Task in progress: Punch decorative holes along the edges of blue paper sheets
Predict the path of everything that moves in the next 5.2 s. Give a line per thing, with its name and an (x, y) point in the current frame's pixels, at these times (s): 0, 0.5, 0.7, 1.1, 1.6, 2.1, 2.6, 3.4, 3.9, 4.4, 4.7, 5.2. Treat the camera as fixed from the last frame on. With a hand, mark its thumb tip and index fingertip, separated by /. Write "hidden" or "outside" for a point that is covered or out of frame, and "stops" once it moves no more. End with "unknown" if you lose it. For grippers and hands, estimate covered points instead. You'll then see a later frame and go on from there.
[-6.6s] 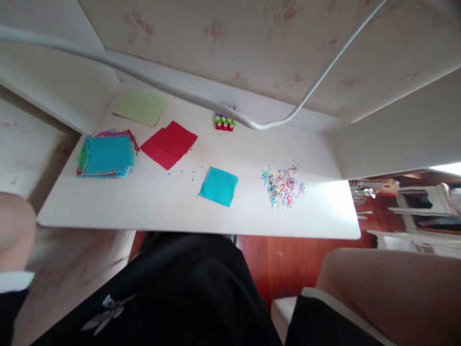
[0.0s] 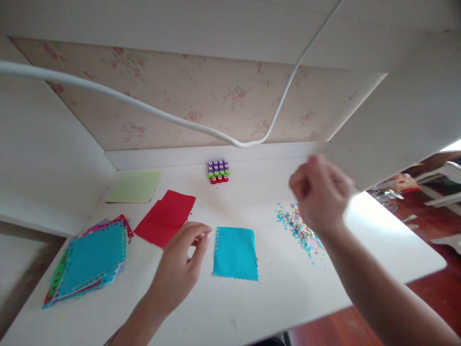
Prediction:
blue paper sheet: (236, 253) (237, 252) (237, 250) (222, 226) (210, 213) (206, 210) (212, 212) (215, 212) (213, 213) (213, 213) (213, 213) (215, 216)
red craft punch: (225, 178) (225, 178) (225, 178) (236, 191) (235, 219) (236, 221) (234, 224) (233, 227) stops
left hand: (206, 241)/(209, 232) (225, 246)/(228, 226) (224, 245)/(227, 227) (214, 229)/(210, 231) (210, 225)/(209, 222) (212, 224)/(213, 221) (218, 227)/(221, 227) (219, 228)/(222, 230) (221, 231)/(224, 233) (222, 231)/(225, 231) (222, 232)/(224, 237) (223, 235)/(225, 243)
right hand: (278, 172)/(264, 176) (231, 189)/(224, 177) (229, 186)/(222, 176) (236, 192)/(233, 190) (238, 224)/(236, 216) (235, 227)/(234, 218) (232, 230)/(234, 223) (231, 233)/(233, 225) stops

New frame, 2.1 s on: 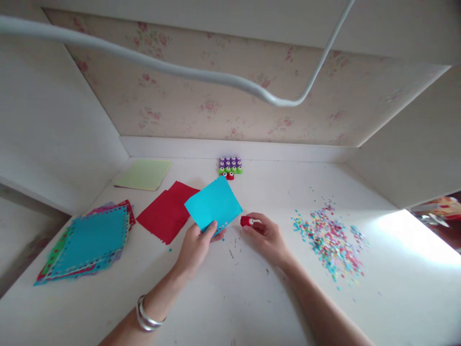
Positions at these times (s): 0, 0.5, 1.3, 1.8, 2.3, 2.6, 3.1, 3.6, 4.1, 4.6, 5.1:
blue paper sheet: (214, 205) (220, 208) (223, 208) (221, 209) (220, 209) (221, 209) (223, 213) (232, 221) (222, 229) stops
red craft punch: (246, 221) (244, 224) (243, 227) (242, 227) (242, 228) (241, 228) (240, 229) (240, 232) stops
left hand: (220, 219)/(221, 217) (226, 224)/(229, 225) (227, 225)/(230, 228) (229, 229)/(232, 232) (230, 229)/(233, 230) (230, 230)/(231, 237) (231, 234)/(232, 244) (239, 240)/(235, 250) (224, 240)/(224, 246) (224, 247)/(227, 230) (222, 250)/(225, 233)
right hand: (245, 227)/(244, 217) (241, 230)/(243, 223) (240, 233)/(243, 226) (240, 234)/(242, 226) (239, 234)/(242, 225) (240, 235)/(242, 227) (239, 235)/(241, 228) (239, 235)/(241, 229) (255, 222)/(256, 235) (243, 224)/(265, 235) (236, 229)/(263, 235)

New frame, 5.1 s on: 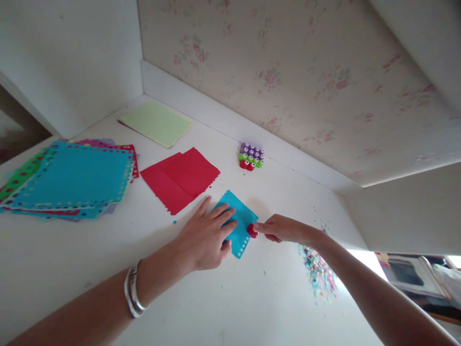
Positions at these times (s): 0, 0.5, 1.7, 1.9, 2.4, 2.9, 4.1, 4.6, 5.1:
blue paper sheet: (236, 222) (236, 222) (236, 222) (236, 222) (236, 222) (236, 222) (235, 224) (232, 227) (234, 237)
red craft punch: (252, 231) (251, 231) (253, 231) (254, 231) (256, 232) (256, 232) (261, 233) (268, 234) (273, 232)
right hand: (252, 225)/(276, 240) (250, 226)/(273, 243) (252, 226)/(275, 252) (252, 226)/(275, 253) (251, 228)/(274, 254) (252, 228)/(272, 254) (259, 237)/(255, 223) (265, 238)/(260, 225) (269, 238)/(263, 225)

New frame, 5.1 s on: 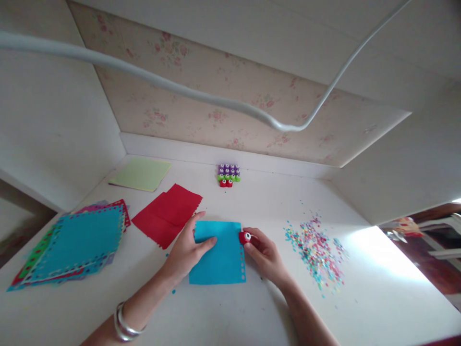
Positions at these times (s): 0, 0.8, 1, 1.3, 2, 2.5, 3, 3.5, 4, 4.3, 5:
blue paper sheet: (218, 253) (213, 249) (213, 248) (215, 247) (216, 249) (229, 259) (236, 294) (233, 292) (231, 287) (225, 279) (222, 279)
red craft punch: (245, 237) (275, 220) stops
left hand: (215, 235)/(204, 212) (211, 229)/(201, 212) (211, 228)/(200, 212) (211, 228)/(200, 212) (212, 230)/(201, 213) (214, 232)/(212, 230) (230, 254)/(228, 255) (228, 252)/(227, 259) (227, 250)/(223, 257) (225, 244)/(222, 249) (224, 245)/(224, 242)
right hand: (247, 244)/(242, 234) (274, 223)/(274, 218) (275, 221)/(276, 215) (242, 240)/(232, 230) (239, 241)/(231, 237) (243, 240)/(238, 243) (232, 262)/(228, 258) (231, 263)/(228, 258) (230, 262)/(229, 258) (259, 238)/(256, 239) (314, 236)/(309, 237)

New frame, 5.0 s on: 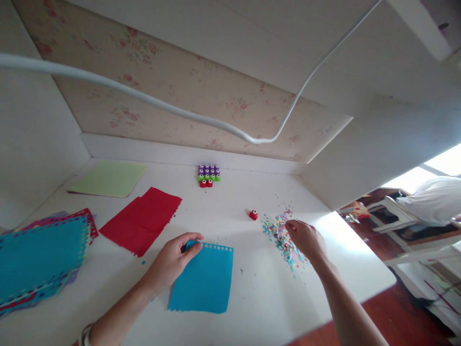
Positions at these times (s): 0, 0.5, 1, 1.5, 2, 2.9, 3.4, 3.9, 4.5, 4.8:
blue paper sheet: (203, 278) (198, 267) (199, 237) (197, 236) (196, 235) (192, 232) (195, 235) (196, 235) (198, 239) (199, 240)
red craft punch: (254, 214) (254, 214) (251, 213) (248, 211) (245, 209) stops
red craft punch: (210, 184) (210, 184) (210, 184) (210, 184) (210, 184) (213, 192) (221, 220) (221, 222) (218, 228) (217, 229)
left hand: (203, 244)/(204, 241) (192, 230)/(190, 224) (193, 232)/(193, 225) (190, 228)/(191, 222) (190, 228)/(193, 222) (185, 225)/(188, 219) (190, 228)/(188, 225) (188, 228)/(187, 227) (191, 231)/(192, 231) (192, 232)/(194, 227)
right hand: (286, 225)/(282, 227) (213, 239)/(209, 241) (237, 211)/(236, 211) (252, 209)/(246, 211) (247, 207)/(242, 206) (212, 193)/(210, 186) (226, 218)/(222, 211) (224, 219)/(218, 217) (221, 225)/(218, 224) (219, 227)/(213, 228)

